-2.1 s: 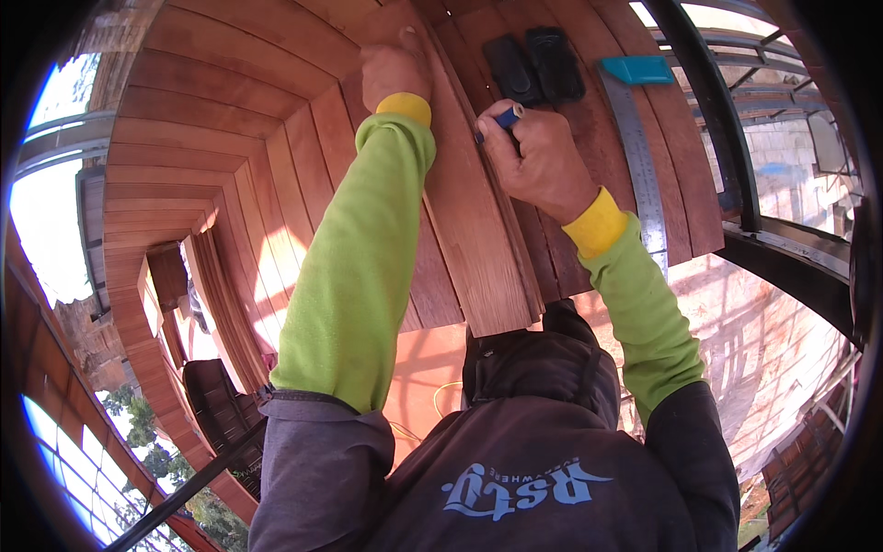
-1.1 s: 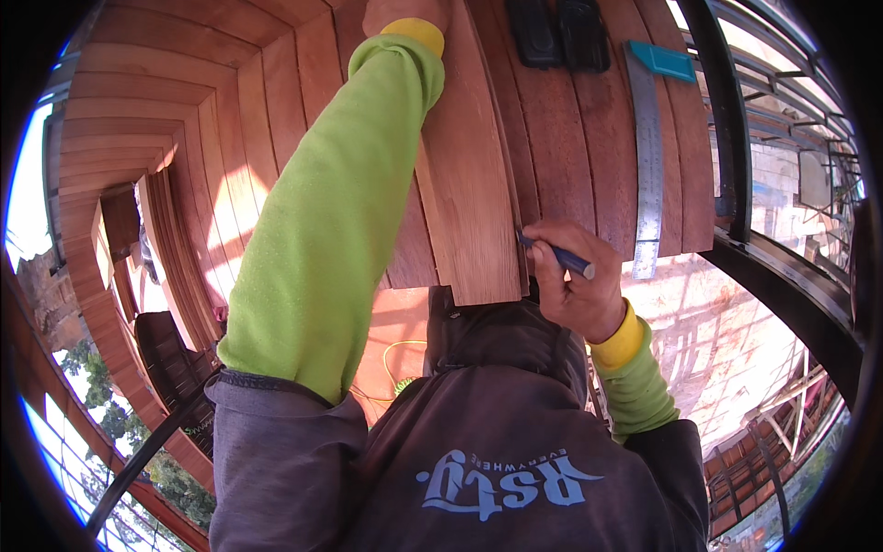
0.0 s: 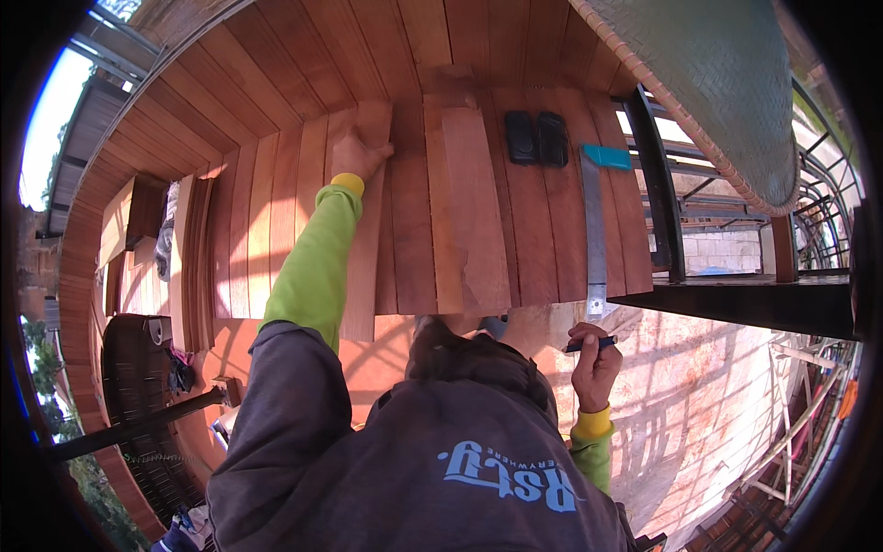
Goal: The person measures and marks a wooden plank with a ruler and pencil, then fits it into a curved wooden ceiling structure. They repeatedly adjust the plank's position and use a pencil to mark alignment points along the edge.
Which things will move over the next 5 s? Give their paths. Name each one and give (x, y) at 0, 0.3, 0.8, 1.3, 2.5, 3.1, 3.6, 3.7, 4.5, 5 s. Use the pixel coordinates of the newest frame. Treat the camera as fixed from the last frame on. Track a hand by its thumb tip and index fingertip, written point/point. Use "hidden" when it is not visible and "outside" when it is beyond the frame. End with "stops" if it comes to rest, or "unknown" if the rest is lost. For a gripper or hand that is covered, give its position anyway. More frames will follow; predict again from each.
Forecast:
blue pencil: (590, 344) (590, 327) (574, 304) (577, 302) (546, 322) (539, 267) (409, 199) (410, 194) (491, 217) (527, 339)
light reddish wooden plank: (364, 221) (364, 225) (343, 235) stops
wooden plank with a dark end: (473, 193) (473, 193) (475, 193) (451, 187) (472, 182) (429, 184) (414, 208) (413, 197) (467, 191) (475, 209)
left hand: (390, 147)/(357, 133) (410, 178)/(380, 166) (518, 297)/(457, 238) (450, 308)/(404, 260) (496, 303)/(456, 240) (413, 298)/(368, 236) (344, 310)/(301, 246) (315, 295)/(250, 257) (479, 256)/(477, 225) (465, 232)/(472, 213)
right hand: (590, 334)/(577, 333) (580, 321)/(572, 302) (566, 300)/(554, 282) (569, 302)/(557, 282) (539, 320)/(530, 300) (531, 263)/(520, 238) (434, 201)/(400, 175) (429, 205)/(407, 168) (462, 225)/(509, 204) (507, 327)/(516, 339)

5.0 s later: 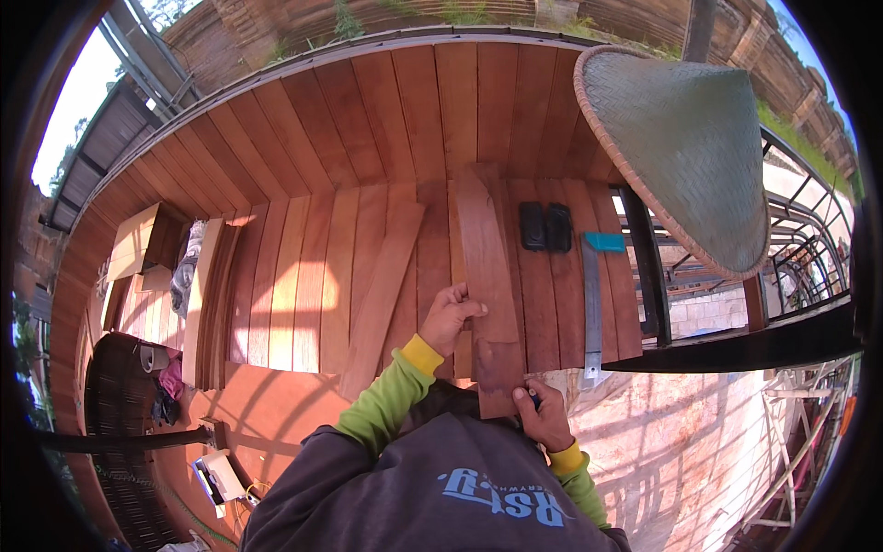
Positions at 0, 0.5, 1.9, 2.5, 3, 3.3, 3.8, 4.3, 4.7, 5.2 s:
blue pencil: (534, 399) (522, 373) (507, 379) (529, 375) (500, 379) (512, 381) (519, 376) (520, 370) stops
light reddish wooden plank: (382, 297) (382, 297) (385, 286) (381, 288) (470, 277) (486, 274) (493, 272) stops
left hand: (484, 308)/(490, 291) (479, 297)/(477, 285) (400, 313)/(364, 290) (398, 296)/(365, 284) (477, 259)/(448, 237) (478, 252)/(455, 232) (478, 243)/(456, 224) (477, 241)/(454, 221) (462, 262)/(452, 252) (462, 250)/(461, 257)
right hand: (518, 389)/(524, 399) (505, 363)/(507, 380) (495, 382)/(519, 343) (510, 371)/(534, 342) (482, 373)/(488, 367) (495, 375)/(493, 372) (505, 367)/(499, 373) (503, 361)/(496, 371) stops

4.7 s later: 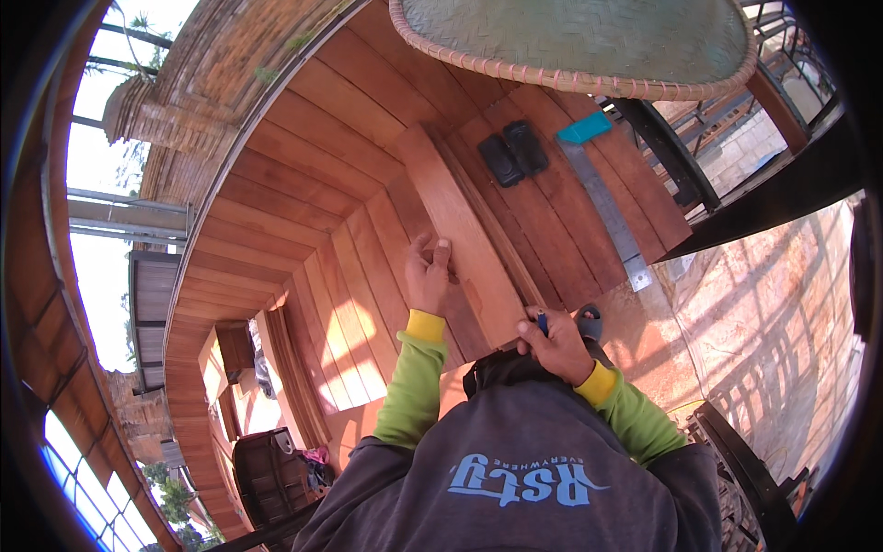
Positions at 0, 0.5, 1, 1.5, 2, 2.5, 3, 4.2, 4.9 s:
blue pencil: (542, 323) (544, 322) (544, 322) (549, 318) (545, 323) (567, 325) (564, 328) (558, 333) (568, 327)
left hand: (447, 241)/(439, 235) (444, 228)/(448, 235) (444, 230)/(450, 235) (464, 257)/(467, 282) (468, 272)/(472, 297) (469, 270)/(472, 293) (471, 271)/(474, 291) (470, 274)/(467, 298) (474, 272)/(470, 296)
right hand: (520, 324)/(524, 337) (525, 321)/(528, 336) (525, 322)/(528, 337) (527, 322)/(527, 325) (527, 324)/(531, 311) (549, 323)/(547, 321) (547, 327)/(544, 325) (546, 331)/(544, 325) (553, 323)/(550, 317)

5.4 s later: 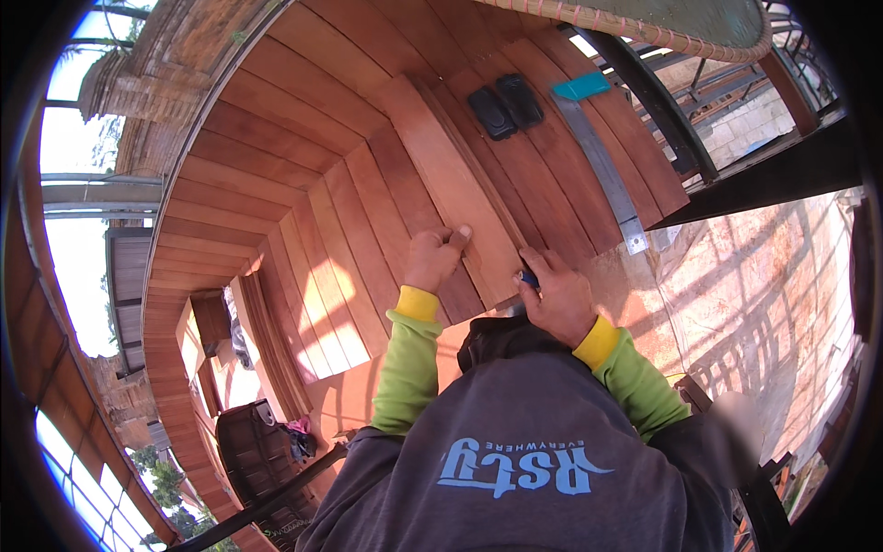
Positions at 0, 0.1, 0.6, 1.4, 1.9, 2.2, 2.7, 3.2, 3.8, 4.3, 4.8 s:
blue pencil: (530, 277) (531, 282) (558, 289) (547, 290) (514, 290) (510, 287) (507, 292) stops
left hand: (467, 228)/(461, 251) (466, 229)/(461, 250) (466, 227)/(460, 250) (466, 224)/(461, 248) (465, 225)/(458, 251) (467, 225)/(460, 253) (460, 206)/(443, 224) (435, 113)/(394, 137) (433, 116)/(400, 138) (435, 112)/(393, 137) (424, 110)/(394, 132)
right hand: (521, 283)/(525, 254) (522, 285)/(526, 256) (542, 289)/(537, 269) (527, 293)/(537, 274) (491, 313)/(533, 279) (489, 312)/(532, 280) (491, 308)/(530, 284) stops

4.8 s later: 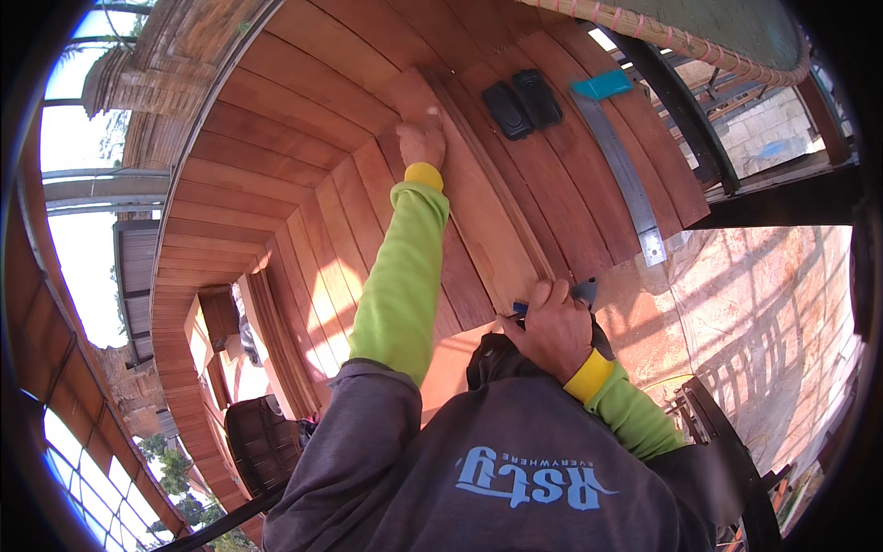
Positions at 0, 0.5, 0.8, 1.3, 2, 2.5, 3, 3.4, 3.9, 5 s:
blue pencil: (520, 308) (530, 312) (550, 309) (461, 67) (438, 49) (503, 151) (435, 54) (436, 52) (538, 219) (565, 293)
left hand: (437, 107)/(405, 128) (443, 109)/(416, 131) (442, 113)/(418, 134) (447, 114)/(427, 138) (445, 113)/(426, 139) (446, 117)/(424, 140) (446, 112)/(425, 140) (448, 115)/(427, 138) (443, 113)/(414, 137) (437, 111)/(409, 137)
right hand: (504, 317)/(544, 297) (508, 323)/(549, 302) (530, 311)/(556, 290) (455, 56)/(455, 68) (432, 45)/(435, 55) (495, 144)/(496, 152) (425, 46)/(433, 55) (426, 47)/(435, 53) (529, 218)/(528, 217) (552, 295)/(551, 283)

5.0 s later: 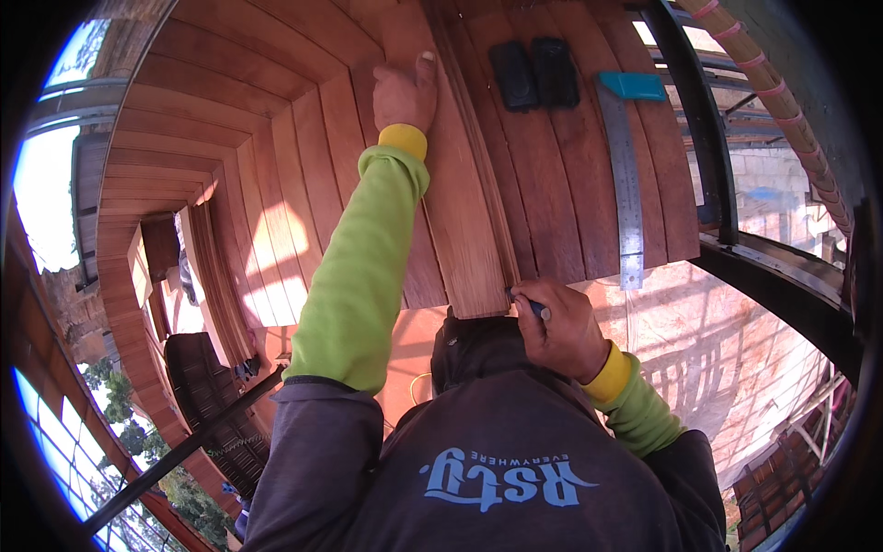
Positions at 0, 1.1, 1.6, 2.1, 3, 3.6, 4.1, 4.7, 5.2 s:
blue pencil: (533, 306) (484, 131) (516, 222) (479, 98) outside outside (467, 47) (604, 270) (546, 279)
light reddish wooden plank: (448, 166) (442, 172) (445, 163) (451, 161) (456, 158) (455, 160) (459, 163) (454, 151) (379, 210)
left hand: (431, 53)/(389, 75) (428, 52)/(381, 68) (429, 58)/(391, 79) (434, 60)/(395, 78) (439, 60)/(405, 84) (437, 61)/(401, 81) (440, 60)/(403, 79) (446, 63)/(405, 73) (360, 146)/(324, 151)
right hand: (517, 304)/(520, 292) (471, 133)/(481, 135) (503, 218)/(508, 219) (470, 92)/(479, 102) outside outside (453, 39)/(470, 59) (592, 263)/(578, 270) (535, 280)/(540, 260)

